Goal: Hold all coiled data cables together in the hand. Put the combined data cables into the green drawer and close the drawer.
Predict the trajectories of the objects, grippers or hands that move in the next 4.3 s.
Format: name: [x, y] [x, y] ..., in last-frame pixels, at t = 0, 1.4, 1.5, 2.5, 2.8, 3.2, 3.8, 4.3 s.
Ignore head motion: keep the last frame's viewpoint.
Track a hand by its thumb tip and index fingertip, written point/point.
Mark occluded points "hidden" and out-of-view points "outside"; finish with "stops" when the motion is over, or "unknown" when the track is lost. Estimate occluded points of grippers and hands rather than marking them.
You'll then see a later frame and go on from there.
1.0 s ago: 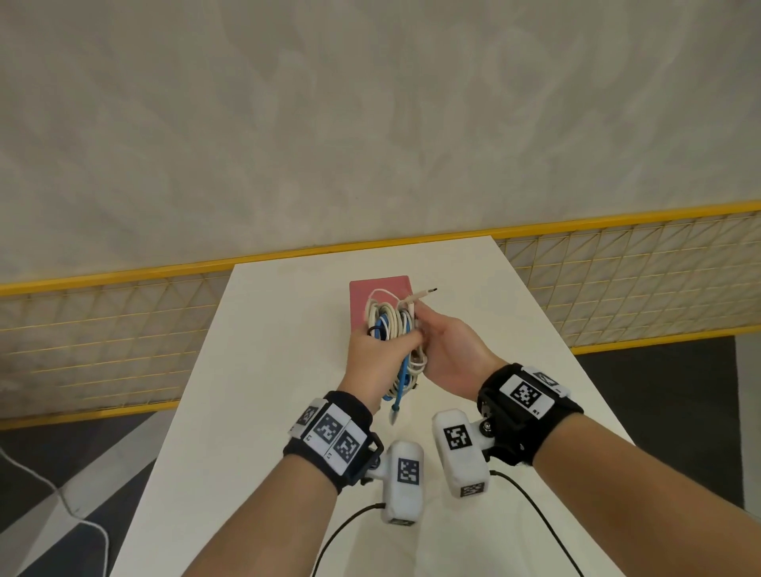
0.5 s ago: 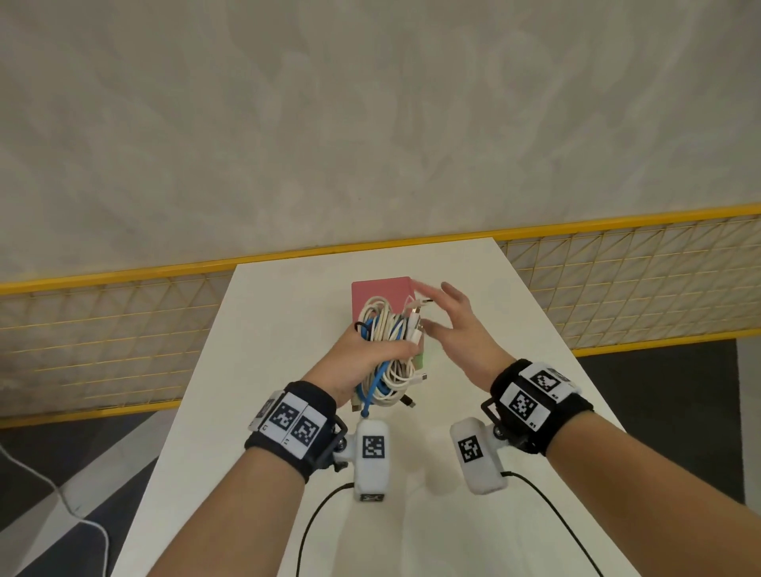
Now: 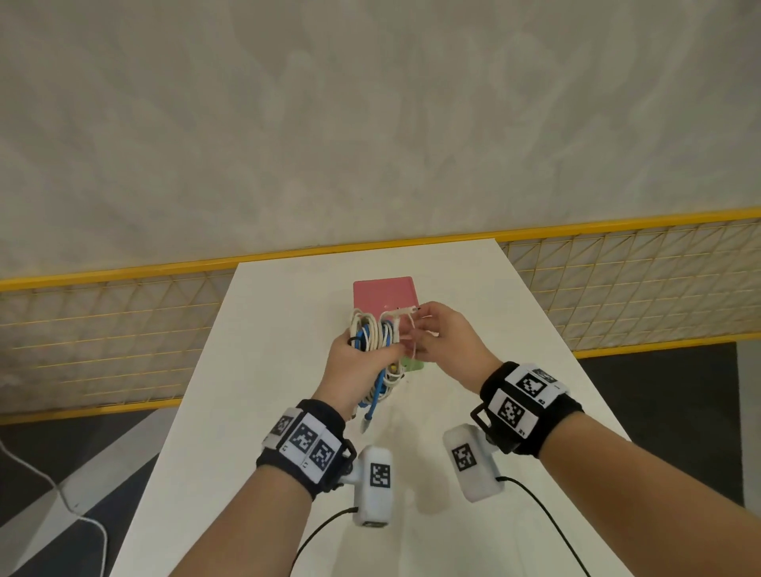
bundle of coiled white and blue data cables: [378, 353] [377, 370] [384, 371] [377, 342] [374, 356] [372, 356] [406, 375] [405, 372]
green drawer with yellow handle: [411, 363] [411, 363] [411, 363] [411, 363] [411, 358] [395, 379] [404, 387] [404, 387]
left hand: [401, 348]/[392, 344] [398, 361]/[386, 355] [405, 360]/[394, 350] [389, 356]/[381, 340] [375, 378]/[373, 323] [371, 378]/[375, 323] [401, 387]/[397, 362] [403, 393]/[384, 373]
right hand: [415, 330]/[409, 322] [416, 369]/[405, 369] [417, 371]/[404, 378] [409, 375]/[425, 364] [390, 370]/[413, 362] [406, 413]/[422, 397] [429, 397]/[430, 379] [422, 408]/[416, 365]

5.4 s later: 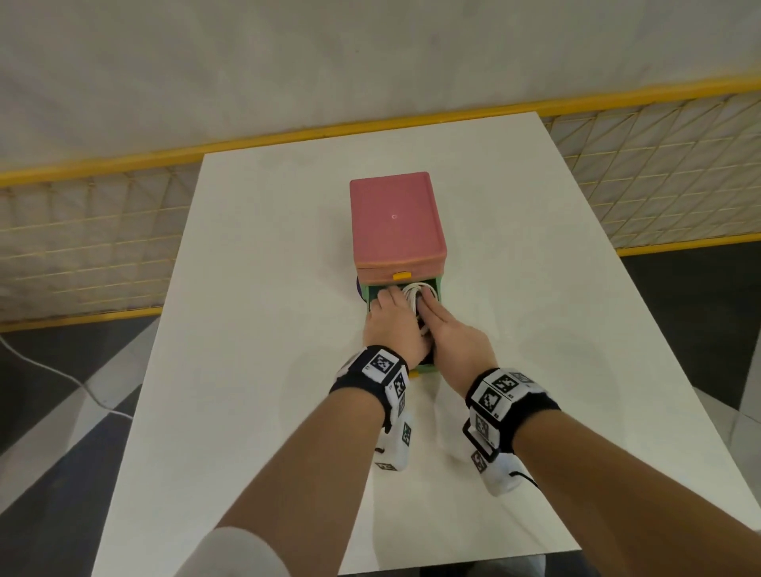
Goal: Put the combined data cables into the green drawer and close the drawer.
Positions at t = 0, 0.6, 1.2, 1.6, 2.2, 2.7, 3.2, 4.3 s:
bundle of coiled white and blue data cables: [416, 302] [413, 294] [402, 298] [403, 300] [403, 304] [403, 309] [397, 298] [403, 288]
green drawer with yellow handle: [424, 341] [424, 341] [424, 341] [424, 341] [424, 341] [404, 332] [400, 316] [401, 294]
left hand: [423, 328]/[392, 291] [415, 321]/[390, 288] [406, 333]/[407, 300] [414, 355]/[405, 322] [410, 338]/[410, 305] [362, 282]/[376, 237] [361, 285]/[378, 240] [360, 293]/[380, 239]
right hand: [434, 340]/[418, 292] [431, 341]/[408, 292] [426, 347]/[406, 314] [421, 339]/[406, 320] [425, 341]/[409, 318] [428, 354]/[417, 325] [419, 317]/[410, 300] [400, 312]/[446, 268]

